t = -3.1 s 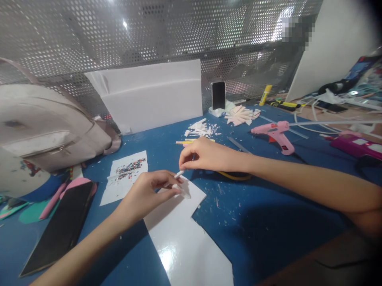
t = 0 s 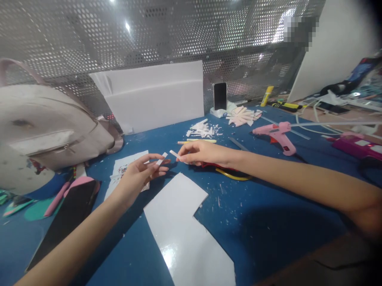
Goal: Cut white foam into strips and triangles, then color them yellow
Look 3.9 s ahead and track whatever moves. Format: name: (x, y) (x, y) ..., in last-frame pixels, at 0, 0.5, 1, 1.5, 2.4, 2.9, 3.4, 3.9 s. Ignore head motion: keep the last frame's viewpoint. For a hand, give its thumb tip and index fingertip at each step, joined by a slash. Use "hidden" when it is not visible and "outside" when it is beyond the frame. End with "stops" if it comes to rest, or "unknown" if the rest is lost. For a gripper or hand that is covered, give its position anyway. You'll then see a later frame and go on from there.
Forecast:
narrow white foam strip: (161, 160) (165, 169) (163, 173) (164, 169) (165, 169) (163, 170) (164, 173) (164, 174)
narrow white foam strip: (174, 154) (176, 153) (165, 160) (165, 161) (167, 161) (166, 161) (166, 166) (168, 167)
left hand: (164, 162)/(164, 159) (164, 166)/(164, 167) (159, 166)/(157, 163) (158, 168)/(157, 166) (161, 169)/(160, 166) (161, 168)/(159, 166) (159, 170)/(156, 167) (159, 168)/(161, 169)
right hand: (180, 161)/(180, 161) (183, 158)/(181, 157) (170, 165)/(169, 162) (170, 161)/(169, 159) (175, 162)/(173, 160) (175, 162)/(172, 160) (172, 170)/(170, 166) (194, 156)/(199, 155)

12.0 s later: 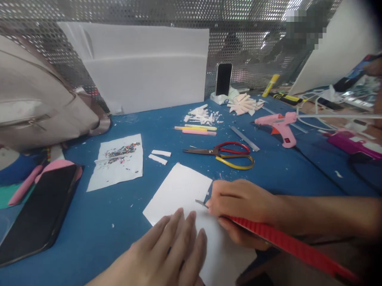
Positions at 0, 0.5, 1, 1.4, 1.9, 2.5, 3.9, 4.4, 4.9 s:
wider white foam strip: hidden hidden hidden hidden hidden (203, 198) (207, 136) (209, 127) (203, 139)
red utility knife: (278, 241) (277, 234) (283, 214) (232, 211) (221, 212) (217, 211) (228, 133) (227, 128) (218, 125)
left hand: (200, 274)/(205, 234) (198, 268)/(203, 230) (197, 258)/(201, 228) (200, 231)/(204, 221) (188, 228)/(198, 221) (187, 227)/(197, 220) (192, 122)/(189, 131) (215, 104)/(213, 99) (202, 137)/(201, 129)
right hand: (223, 219)/(220, 223) (230, 217)/(237, 229) (245, 212)/(234, 214) (221, 182)/(212, 188) (209, 187)/(206, 191) (206, 187)/(208, 191) (207, 148)/(207, 139) (209, 127)/(210, 127) (202, 139)/(200, 131)

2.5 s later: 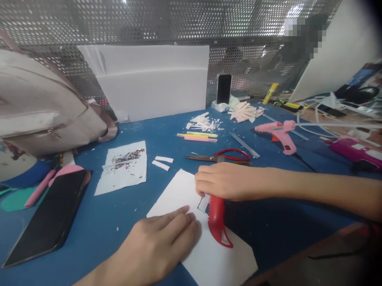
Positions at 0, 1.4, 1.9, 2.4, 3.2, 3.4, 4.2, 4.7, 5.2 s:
white foam sheet: (198, 226) (198, 226) (198, 226) (198, 226) (198, 226) (198, 226) (198, 226) (194, 225) (170, 226)
wider white foam strip: (204, 203) (205, 146) (208, 136) (203, 147) (194, 150) (188, 143) (166, 152) stops
red utility knife: (217, 217) (225, 143) (226, 137) (217, 134) (220, 136) (219, 137) (230, 138) (263, 159) (254, 166)
left hand: (188, 232)/(197, 225) (193, 131)/(190, 139) (215, 113)/(213, 109) (202, 145)/(201, 138) (189, 156)/(182, 150) (183, 144)/(179, 139) (192, 188)/(200, 179) outside (138, 281)/(155, 225)
right hand: (207, 193)/(208, 197) (205, 156)/(206, 148) (208, 135)/(210, 135) (202, 147)/(201, 139) (205, 153)/(203, 146) (206, 153)/(201, 138) (220, 130)/(215, 147) (234, 164)/(230, 167) (234, 173)/(216, 169)

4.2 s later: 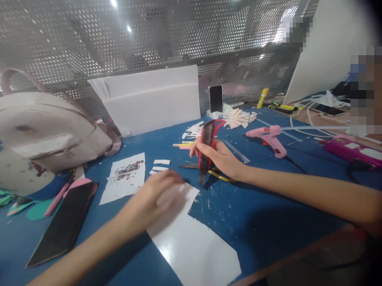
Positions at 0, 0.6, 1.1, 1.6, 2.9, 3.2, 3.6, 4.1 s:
white foam sheet: (189, 237) (186, 231) (164, 232) (167, 238) (178, 208) stops
red utility knife: (207, 149) (239, 166) (228, 172) (237, 196) (227, 226) (226, 230) (226, 234) (219, 239)
left hand: (178, 195)/(187, 186) outside (132, 282)/(146, 230) (140, 256)/(168, 230) (160, 228)/(180, 219) (160, 228)/(180, 218) (159, 228)/(180, 219) (160, 229)/(180, 215)
right hand: (196, 143)/(196, 157) (215, 172)/(213, 175) (212, 180)/(197, 176) (220, 203)/(206, 194) (216, 217)/(207, 223) unknown

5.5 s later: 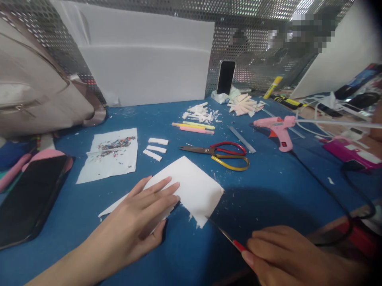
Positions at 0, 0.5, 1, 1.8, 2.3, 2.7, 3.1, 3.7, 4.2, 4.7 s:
white foam sheet: (178, 193) (175, 193) (192, 224) (187, 219) (187, 219) (189, 225) (191, 235) (191, 206) (196, 204) (196, 204)
red utility knife: (245, 252) (306, 232) (283, 246) (262, 245) (265, 250) (273, 237) (279, 227) (309, 224) (254, 280) (238, 261)
left hand: (156, 217)/(180, 199) (161, 219)/(170, 181) (145, 220)/(178, 188) (151, 218)/(173, 185) (151, 218)/(175, 186) (157, 231)/(184, 205) outside/(198, 261) (176, 228)/(185, 195) (181, 214)/(195, 198) (176, 213)/(201, 205)
right hand: (263, 263)/(248, 271) (294, 225)/(276, 218) (246, 246)/(231, 235) (220, 243)/(227, 249) (222, 252)/(240, 253) unknown

